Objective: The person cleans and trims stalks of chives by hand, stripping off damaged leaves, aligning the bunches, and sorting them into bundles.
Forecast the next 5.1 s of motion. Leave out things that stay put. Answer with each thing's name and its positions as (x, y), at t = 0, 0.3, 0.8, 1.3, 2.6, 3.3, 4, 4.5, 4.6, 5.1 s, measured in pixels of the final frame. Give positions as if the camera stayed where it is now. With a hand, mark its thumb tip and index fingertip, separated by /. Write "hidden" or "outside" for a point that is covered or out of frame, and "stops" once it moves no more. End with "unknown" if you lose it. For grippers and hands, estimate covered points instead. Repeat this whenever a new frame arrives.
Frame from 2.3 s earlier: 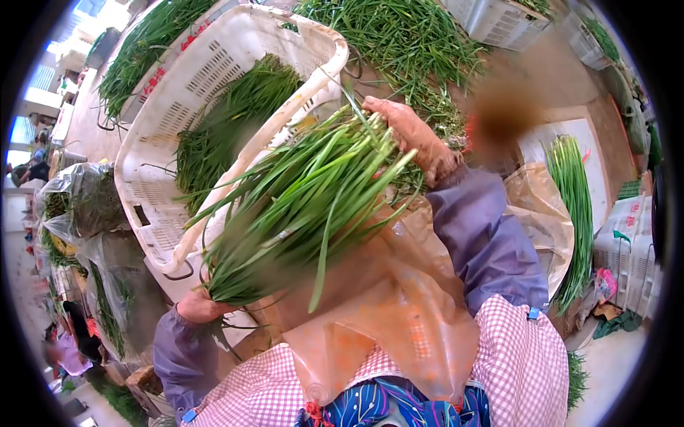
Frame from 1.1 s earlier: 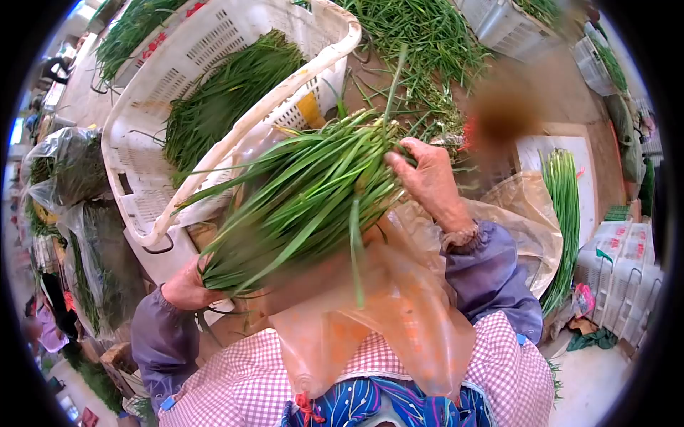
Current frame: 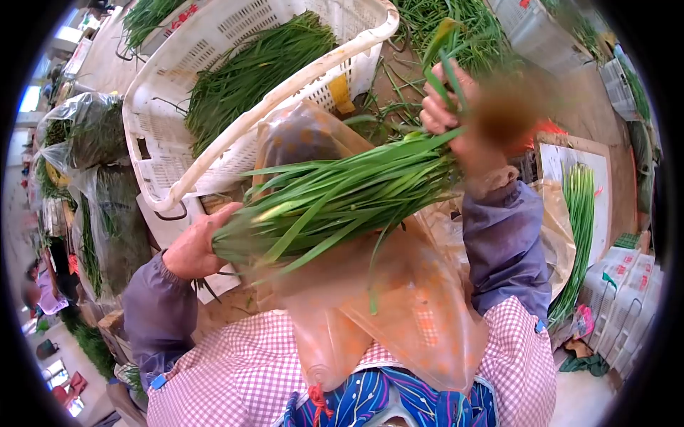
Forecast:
bunch of green chives: (337, 197) (336, 191) (320, 201) (334, 195) (330, 199) (339, 201) stops
left hand: (238, 256)/(246, 202) (253, 264)/(263, 225) (258, 272)/(264, 232) (258, 270)/(267, 231) (261, 274)/(271, 251) (263, 275)/(271, 247) (264, 278)/(274, 256) (265, 279)/(273, 266) (263, 279)/(275, 266) (260, 283)/(277, 259)
right hand: (459, 61)/(444, 76) (544, 79)/(537, 85) (337, 169)/(330, 148) (470, 109)/(477, 86) (401, 155)/(402, 150) (491, 129)/(498, 125) (459, 139)/(456, 146) (471, 141)/(472, 138) (478, 140)/(478, 136) (444, 146)/(443, 143)

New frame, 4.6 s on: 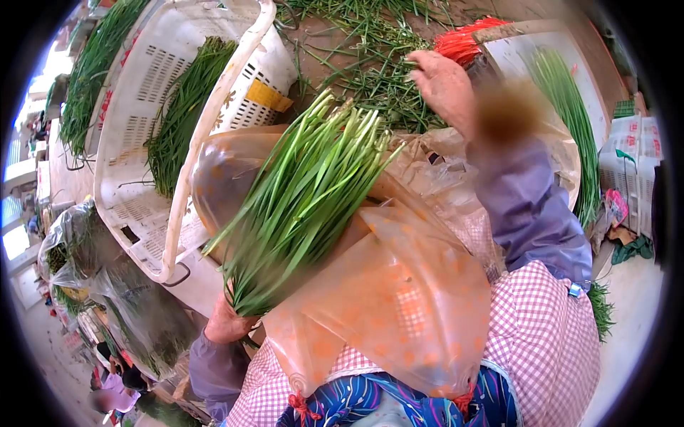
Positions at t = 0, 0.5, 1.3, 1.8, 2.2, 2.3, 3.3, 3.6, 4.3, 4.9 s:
bunch of green chives: (299, 203) (300, 208) (218, 198) (239, 146) (236, 149) (232, 150) (238, 145) (241, 141) (250, 143) (242, 145)
left hand: (263, 304)/(267, 289) (261, 310)/(265, 283) (135, 212)/(156, 157) (179, 264)/(166, 215) (192, 264)/(178, 230) (198, 263)/(178, 225) (211, 263)/(197, 235) (215, 259)/(206, 238) (222, 261)/(191, 228) (220, 262)/(186, 230)
right hand: (408, 73)/(408, 69) (380, 96)/(379, 93) (248, 139)/(251, 137) outside/(447, 5) (328, 100)/(332, 86) (278, 153)/(280, 146) (338, 73)/(338, 85) (358, 50)/(359, 52) (321, 78)/(321, 78) (330, 57)/(327, 64)

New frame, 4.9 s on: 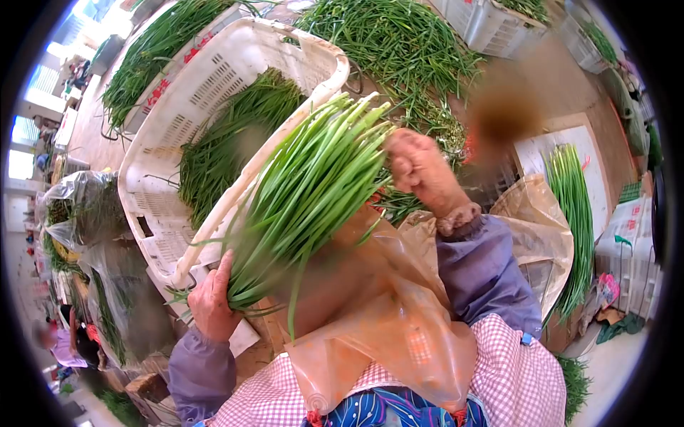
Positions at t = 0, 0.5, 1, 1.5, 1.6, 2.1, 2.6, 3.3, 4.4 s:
bunch of green chives: (305, 192) (311, 205) (311, 218) (315, 216) (317, 208) (314, 218) (330, 222) (330, 233) (312, 235)
left hand: (246, 287)/(226, 249) (238, 288)/(232, 252) (226, 280)/(235, 248) (254, 286)/(239, 248) (262, 292)/(240, 251) (249, 288)/(233, 257) (242, 290)/(243, 259) (240, 286)/(250, 257) (225, 267)/(244, 223)
right hand: (396, 139)/(391, 144) (375, 142)/(380, 134) (359, 164)/(353, 157) (450, 153)/(453, 142) (435, 149)/(434, 144) (375, 202)/(363, 181) (437, 114)/(433, 122) (391, 119)/(390, 125) (382, 175)/(377, 184)

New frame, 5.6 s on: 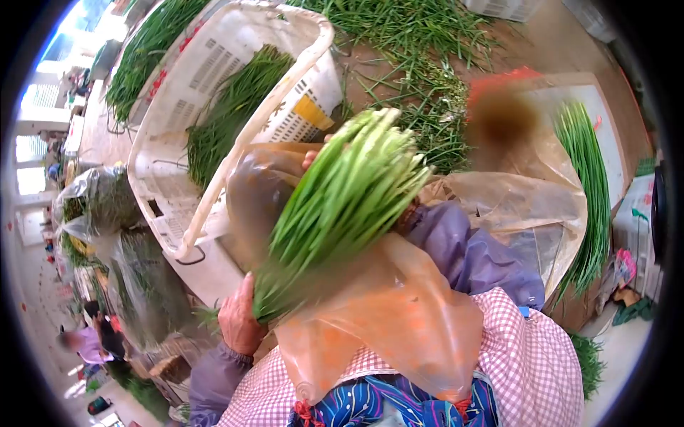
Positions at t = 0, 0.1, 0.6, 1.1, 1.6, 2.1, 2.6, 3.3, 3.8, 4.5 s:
bunch of green chives: (333, 208) (333, 214) (363, 210) (373, 219) (345, 213) (339, 214) (339, 205) (329, 199) stops
left hand: (273, 308)/(245, 272) (271, 322)/(249, 274) (344, 200)/(345, 135) (354, 230)/(377, 196) (325, 213)/(349, 184) (313, 220)/(340, 186) (335, 222)/(334, 173) (334, 222)/(319, 171) (343, 221)/(328, 167) (329, 213)/(325, 165)
right hand: (369, 145)/(339, 140) (366, 129)/(328, 122) (398, 109)/(330, 122) (473, 62)/(483, 78) (424, 155)/(408, 154) (415, 165)/(402, 175) (385, 149)/(396, 134) (381, 132)/(385, 119) (369, 135)/(374, 125) (538, 27)/(528, 25)

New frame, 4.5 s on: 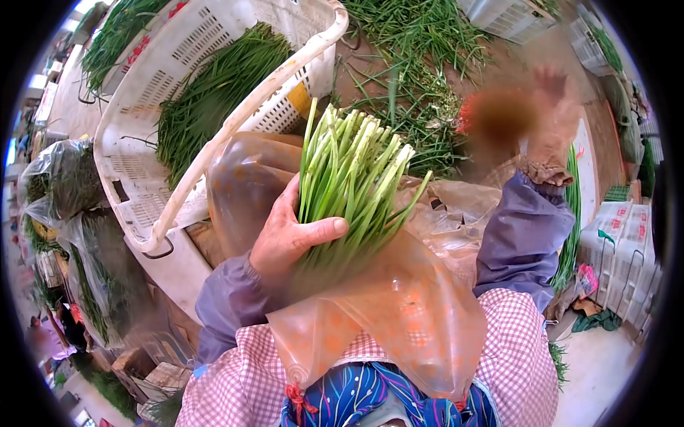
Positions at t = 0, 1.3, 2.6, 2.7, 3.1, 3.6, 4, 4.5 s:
bunch of green chives: (344, 203) (345, 208) (329, 258) (333, 258) (426, 162) (468, 158) (487, 174) (534, 129)
left hand: (350, 224)/(335, 166) (347, 224)/(332, 166) (373, 246)/(345, 218) (372, 244)/(347, 215) (327, 287)/(348, 270) (296, 209)/(297, 198) (485, 127)/(485, 103) (447, 165)/(466, 216)
right hand: (561, 71)/(553, 68) (439, 168)/(374, 155) (348, 157)/(338, 115) (348, 159)/(341, 117) (568, 60)/(559, 35) (599, 114)/(597, 94) (604, 125)/(596, 77) (609, 140)/(626, 132)

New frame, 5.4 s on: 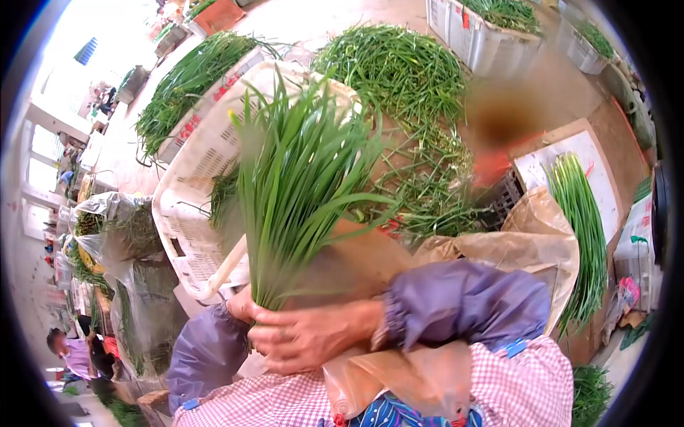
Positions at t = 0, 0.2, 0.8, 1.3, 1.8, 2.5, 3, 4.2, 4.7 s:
bunch of green chives: (291, 203) (289, 240) (304, 244) (316, 245) (335, 239) (329, 246) (345, 237) (335, 250) (349, 254)
left hand: (300, 311)/(304, 288) (273, 342)/(280, 334) (281, 345)/(287, 329) (282, 343)/(287, 329) (283, 341)/(288, 326) (283, 339)/(292, 320) (286, 338)/(291, 320) (280, 335)/(287, 320) (282, 334)/(290, 315)
right hand: (290, 361)/(270, 356) (352, 266)/(353, 263) (371, 227)/(383, 236) (302, 180)/(306, 161) (415, 89)/(408, 99) (332, 184)/(339, 179) (445, 85)/(439, 95) (404, 161)/(411, 171) (405, 184)/(397, 183)

